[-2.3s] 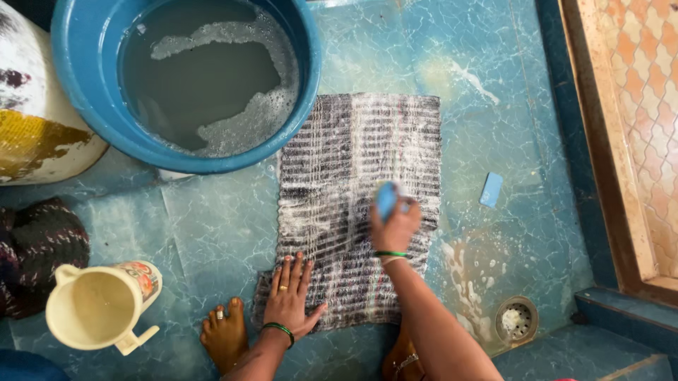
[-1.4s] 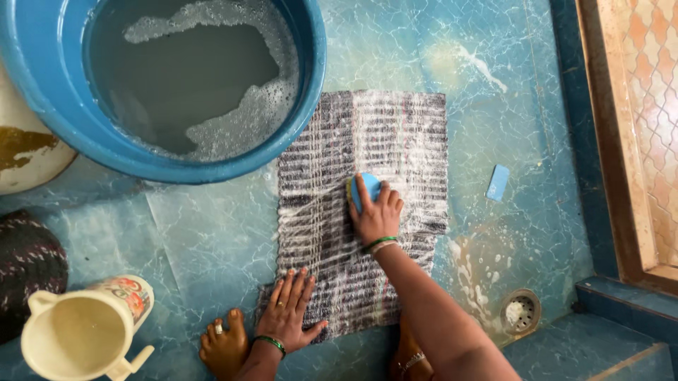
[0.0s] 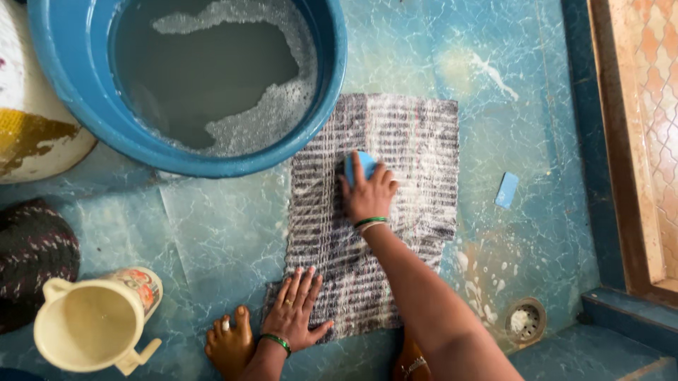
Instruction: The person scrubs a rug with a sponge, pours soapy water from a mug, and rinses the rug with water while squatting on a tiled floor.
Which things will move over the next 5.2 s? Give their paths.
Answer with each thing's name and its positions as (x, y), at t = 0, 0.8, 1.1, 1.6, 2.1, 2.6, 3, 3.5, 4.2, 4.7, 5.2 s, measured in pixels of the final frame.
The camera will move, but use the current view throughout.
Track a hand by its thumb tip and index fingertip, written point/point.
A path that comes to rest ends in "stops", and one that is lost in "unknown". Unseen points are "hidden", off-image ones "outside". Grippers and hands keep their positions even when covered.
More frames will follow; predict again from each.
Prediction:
striped woven rug: (369, 215) (372, 215) (373, 217) (374, 218) (374, 221) (371, 224) (370, 222) (379, 226) (382, 241) (384, 240) (388, 242)
blue scrub brush with yellow bristles: (359, 168) (358, 156) (300, 201) (328, 172) (361, 145) (347, 129) (340, 128) (394, 206) (383, 178) (375, 176) (335, 189)
left hand: (330, 322)/(317, 276) (330, 324)/(317, 278) (330, 326)/(318, 279) (329, 327)/(316, 282) (330, 327)/(318, 281) (330, 330)/(316, 283) (330, 328)/(316, 282) (343, 322)/(337, 305) (336, 313)/(327, 272) stops
right hand: (342, 181)/(349, 156) (343, 174)/(338, 151) (297, 223)/(285, 196) (322, 189)/(312, 163) (345, 159)/(343, 134) (334, 144)/(337, 114) (322, 150)/(324, 124) (381, 217)/(392, 190) (363, 191)/(368, 167) (360, 191)/(362, 164) (327, 201)/(328, 178)

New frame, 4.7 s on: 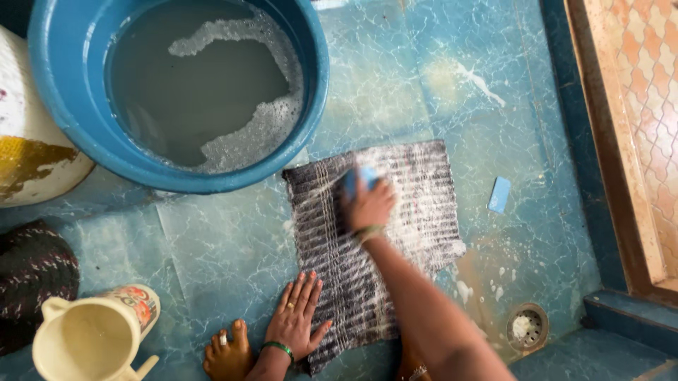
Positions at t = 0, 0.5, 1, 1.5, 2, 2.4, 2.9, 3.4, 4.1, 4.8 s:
striped woven rug: (371, 246) (374, 247) (372, 245) (373, 248) (370, 245) (372, 245) (370, 244) (355, 217) (349, 218) (350, 220)
blue scrub brush with yellow bristles: (358, 183) (320, 199) (291, 206) (293, 194) (332, 162) (322, 169) (445, 207) (317, 186) (383, 152) (366, 154)
left hand: (329, 321)/(316, 280) (331, 321)/(318, 279) (329, 324)/(316, 282) (330, 324)/(316, 282) (331, 326)/(316, 284) (329, 323)/(316, 281) (341, 224)/(323, 186) (320, 225)/(285, 189) stops
right hand: (345, 199)/(345, 173) (312, 211)/(312, 189) (294, 212)/(295, 186) (292, 204)/(291, 176) (320, 176)/(327, 152) (316, 183)/(318, 154) (426, 201)/(455, 187) (322, 201)/(312, 175) (357, 170)/(368, 145) (354, 167)/(358, 141)

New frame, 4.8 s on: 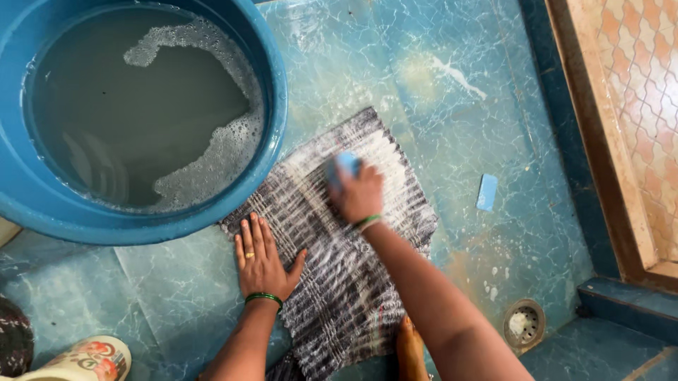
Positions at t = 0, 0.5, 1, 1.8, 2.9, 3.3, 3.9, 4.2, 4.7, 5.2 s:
blue scrub brush with yellow bristles: (343, 169) (349, 146) (347, 131) (372, 119) (342, 186) (352, 208) (413, 185) (345, 247) (395, 212) (427, 181)
right hand: (333, 184)/(333, 157) (330, 161)/(338, 134) (320, 150)/(331, 123) (347, 134)/(359, 107) (340, 196)/(338, 167) (350, 212)/(351, 181) (392, 202)/(399, 175) (348, 260)/(344, 231) (383, 221)/(388, 194) (405, 192)/(413, 168)

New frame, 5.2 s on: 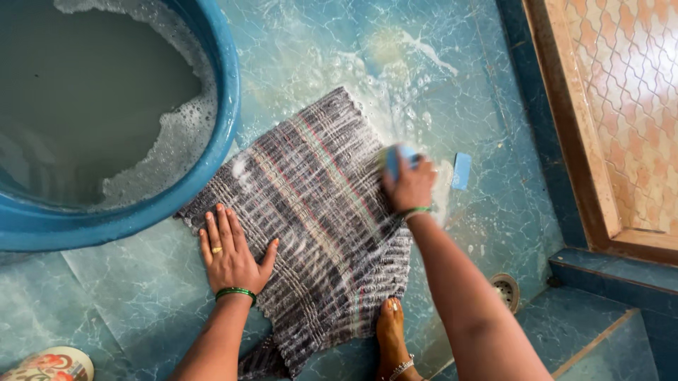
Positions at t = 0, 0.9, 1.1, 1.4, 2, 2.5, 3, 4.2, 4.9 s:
striped woven rug: (304, 222) (304, 223) (305, 224) (303, 223) (305, 226) (305, 231) (304, 236) (325, 210) (300, 171)
blue scrub brush with yellow bristles: (398, 162) (378, 137) (327, 181) (359, 128) (314, 169) (332, 120) (341, 105) (419, 135) (399, 237)
left hand: (274, 241)/(227, 209) (272, 242)/(226, 209) (273, 241)/(226, 209) (272, 243)/(225, 210) (271, 245)/(224, 213) (271, 248)/(225, 216) (272, 251)/(226, 218) (276, 88)/(266, 69) (268, 319)/(257, 280)
right hand: (376, 174)/(384, 149) (361, 150)/(368, 124) (328, 188)/(327, 158) (340, 153)/(345, 122) (321, 181)/(311, 148) (323, 140)/(321, 107) (332, 126)/(339, 96) (413, 123)/(436, 100) (400, 260)/(394, 216)

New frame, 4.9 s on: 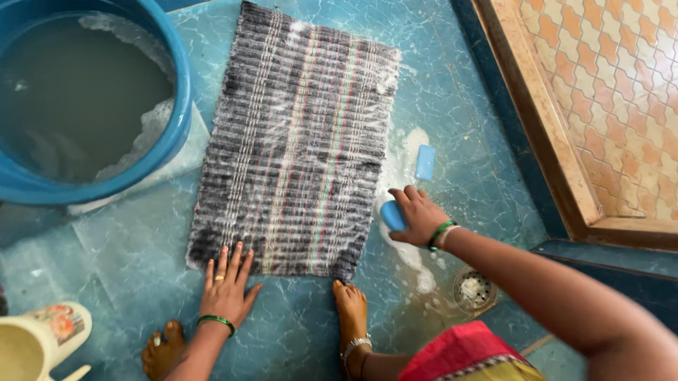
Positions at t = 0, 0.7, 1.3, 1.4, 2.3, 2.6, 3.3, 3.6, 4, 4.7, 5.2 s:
striped woven rug: (297, 148) (301, 154) (297, 152) (297, 155) (301, 153) (301, 145) (303, 148) (305, 148) (306, 146) (309, 148) (276, 145)
blue scrub brush with yellow bristles: (394, 215) (380, 208) (336, 256) (350, 218) (360, 186) (335, 263) (368, 160) (314, 226) (309, 234) (378, 155) (371, 151)
left hand: (264, 283)/(253, 247) (339, 309)/(350, 276) (347, 329)/(345, 291) (348, 329)/(347, 290) (349, 330)/(349, 286) (349, 329)/(347, 287) (350, 333)/(350, 289) (349, 334)/(345, 294) (348, 335)/(349, 291) (339, 285)/(319, 252) (235, 245)/(224, 209)
right hand: (394, 238)/(391, 194) (373, 222)/(388, 198) (342, 258)/(323, 242) (345, 241)/(332, 221) (349, 217)/(341, 191) (327, 261)/(313, 245) (351, 177)/(355, 148) (318, 236)/(303, 223) (309, 251)/(293, 236) (365, 163)/(382, 137) (357, 166)/(368, 130)

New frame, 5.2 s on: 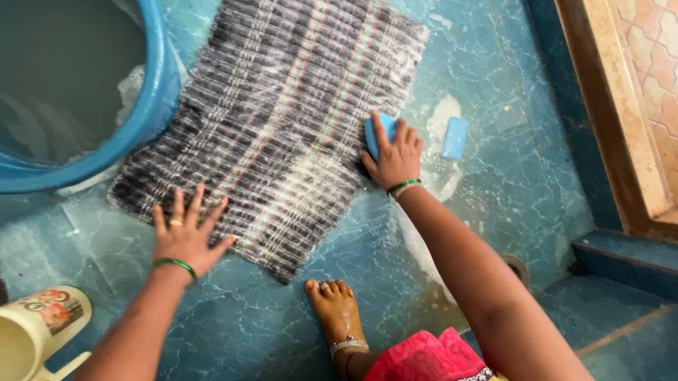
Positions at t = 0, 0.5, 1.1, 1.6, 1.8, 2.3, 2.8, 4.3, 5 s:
striped woven rug: (278, 129) (283, 124) (276, 133) (274, 133) (278, 138) (279, 138) (277, 137) (271, 150) (272, 153)
blue scrub brush with yellow bristles: (381, 134) (367, 150) (326, 178) (292, 244) (335, 163) (365, 142) (362, 141) (355, 141) (320, 203)
left hand: (236, 236)/(224, 198) (292, 287)/(287, 276) (277, 324)/(279, 294) (280, 326)/(280, 296) (279, 329)/(281, 299) (281, 327)/(282, 298) (287, 325)/(285, 298) (265, 312)/(270, 300) (263, 319)/(269, 304)
right hand: (366, 151)/(378, 111) (352, 172)/(365, 133) (322, 208)/(308, 189) (304, 241)/(284, 227) (332, 186)/(315, 165) (352, 167)/(341, 142) (347, 165)/(338, 135) (345, 168)/(337, 134) (334, 207)/(312, 192)

